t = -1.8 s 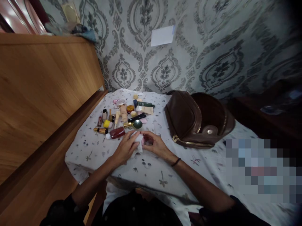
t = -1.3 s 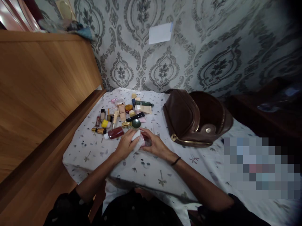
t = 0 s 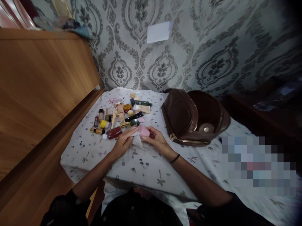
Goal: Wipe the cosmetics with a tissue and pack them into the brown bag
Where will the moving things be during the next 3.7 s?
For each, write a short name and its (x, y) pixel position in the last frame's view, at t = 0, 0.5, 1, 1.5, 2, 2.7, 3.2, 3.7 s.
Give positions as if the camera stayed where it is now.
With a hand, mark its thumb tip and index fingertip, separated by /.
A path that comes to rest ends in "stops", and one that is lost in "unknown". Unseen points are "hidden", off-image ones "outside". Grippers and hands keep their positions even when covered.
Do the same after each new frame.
pink cosmetic jar: (145, 132) (151, 134) (231, 97) (210, 113) (207, 125) hidden hidden (200, 130)
left hand: (134, 136)/(140, 128) (135, 140)/(137, 132) (216, 132)/(213, 124) (200, 142)/(220, 142) (201, 140)/(220, 140) (201, 139)/(219, 140) (200, 140)/(220, 140) (197, 139)/(217, 140)
right hand: (142, 138)/(142, 130) (148, 141)/(152, 127) (228, 100)/(232, 89) (213, 120)/(212, 110) (210, 125)/(209, 123) (199, 131)/(197, 124) unknown

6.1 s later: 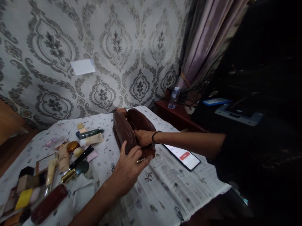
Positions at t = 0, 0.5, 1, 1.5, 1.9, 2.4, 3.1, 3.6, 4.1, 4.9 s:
white tissue: (83, 189) (83, 189) (83, 189) (83, 189) (78, 201) (71, 215) (70, 218) (74, 220) (101, 201) (82, 205)
dark red bottle with white cap: (48, 205) (48, 205) (48, 205) (54, 195) (52, 200) (89, 183) (94, 189) (94, 191) (96, 193) (98, 188)
left hand: (139, 160)/(151, 155) (136, 171)/(146, 162) (103, 202)/(110, 195) (55, 197)/(55, 183) (49, 210)/(48, 192) (74, 192)/(81, 179) (67, 204)/(77, 197) (70, 216)/(79, 199) (86, 198)/(92, 188) (76, 203)/(74, 208)
right hand: (140, 148)/(135, 137) (138, 143)/(136, 143) unknown

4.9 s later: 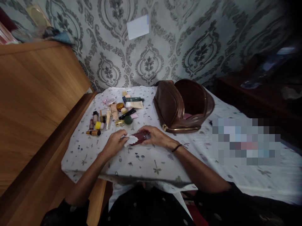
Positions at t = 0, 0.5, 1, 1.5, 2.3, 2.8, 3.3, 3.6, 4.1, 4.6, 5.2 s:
white tissue: (131, 140) (143, 142) (129, 144) (125, 144) (126, 138) (123, 134) (129, 136) (128, 131) (129, 137) (128, 140) (130, 145)
dark red bottle with white cap: (140, 137) (147, 136) (139, 138) (136, 139) (136, 136) (135, 136) (135, 138) (133, 141) (133, 141) (135, 139) (136, 137)
left hand: (128, 137)/(126, 139) (140, 140)/(143, 140) (123, 147)/(129, 146) (122, 148)/(125, 143) (124, 136)/(122, 136) (125, 131)/(123, 130) (130, 135)/(130, 135) (126, 131)/(128, 127) (128, 138)/(131, 137) (125, 142)/(131, 139) (125, 147)/(134, 142)
right hand: (141, 144)/(137, 131) (146, 141)/(141, 135) (142, 144)/(138, 134) (140, 144)/(138, 135) (137, 141)/(133, 130) (134, 143)/(134, 132) (135, 138)/(134, 133) (136, 137)/(135, 129) (137, 137)/(136, 128) (140, 130)/(137, 126) (141, 128)/(140, 125)

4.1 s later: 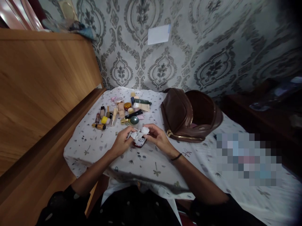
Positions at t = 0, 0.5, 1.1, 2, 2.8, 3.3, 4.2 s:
white tissue: (135, 135) (133, 138) (134, 143) (133, 143) (132, 142) (141, 139) (141, 136)
dark red bottle with white cap: (141, 139) (142, 138) (143, 136) (142, 136) (141, 136) (144, 135) (145, 134)
left hand: (134, 136)/(137, 135) (130, 140)/(137, 137) (129, 144)/(139, 141) (128, 143)/(138, 142) (127, 143)/(136, 142) (135, 138)/(145, 136) (139, 141)/(144, 142)
right hand: (144, 136)/(143, 128) (148, 130)/(144, 126) (148, 129)/(147, 126) (149, 128)/(146, 125) (148, 130)/(145, 127) (146, 133)/(145, 129) (145, 133)/(144, 129)

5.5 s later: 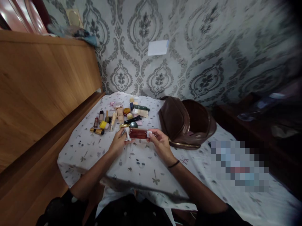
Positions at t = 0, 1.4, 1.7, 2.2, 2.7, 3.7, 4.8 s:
white tissue: (127, 134) (188, 151) (189, 154) (189, 157) (190, 158) (199, 157) hidden
dark red bottle with white cap: (139, 134) (210, 119) (204, 121) (202, 122) (197, 126) hidden hidden
left hand: (131, 130)/(131, 128) (190, 152)/(197, 138) (188, 154)/(196, 138) (186, 153)/(194, 139) (185, 153)/(194, 138) (191, 149)/(199, 148) (194, 153)/(197, 147)
right hand: (149, 133)/(149, 133) (212, 114)/(212, 114) (205, 119)/(205, 119) (204, 123)/(201, 119) (201, 125)/(195, 121) (208, 129)/(205, 124) (202, 132)/(199, 125)

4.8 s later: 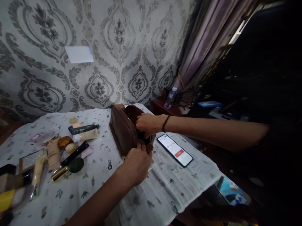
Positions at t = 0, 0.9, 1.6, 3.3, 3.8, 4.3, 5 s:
left hand: (147, 165)/(147, 155) (144, 160)/(147, 152) (143, 163)/(146, 155) (72, 142)/(75, 140) (78, 152)/(80, 145) (63, 145)/(69, 140) (59, 167)/(66, 160)

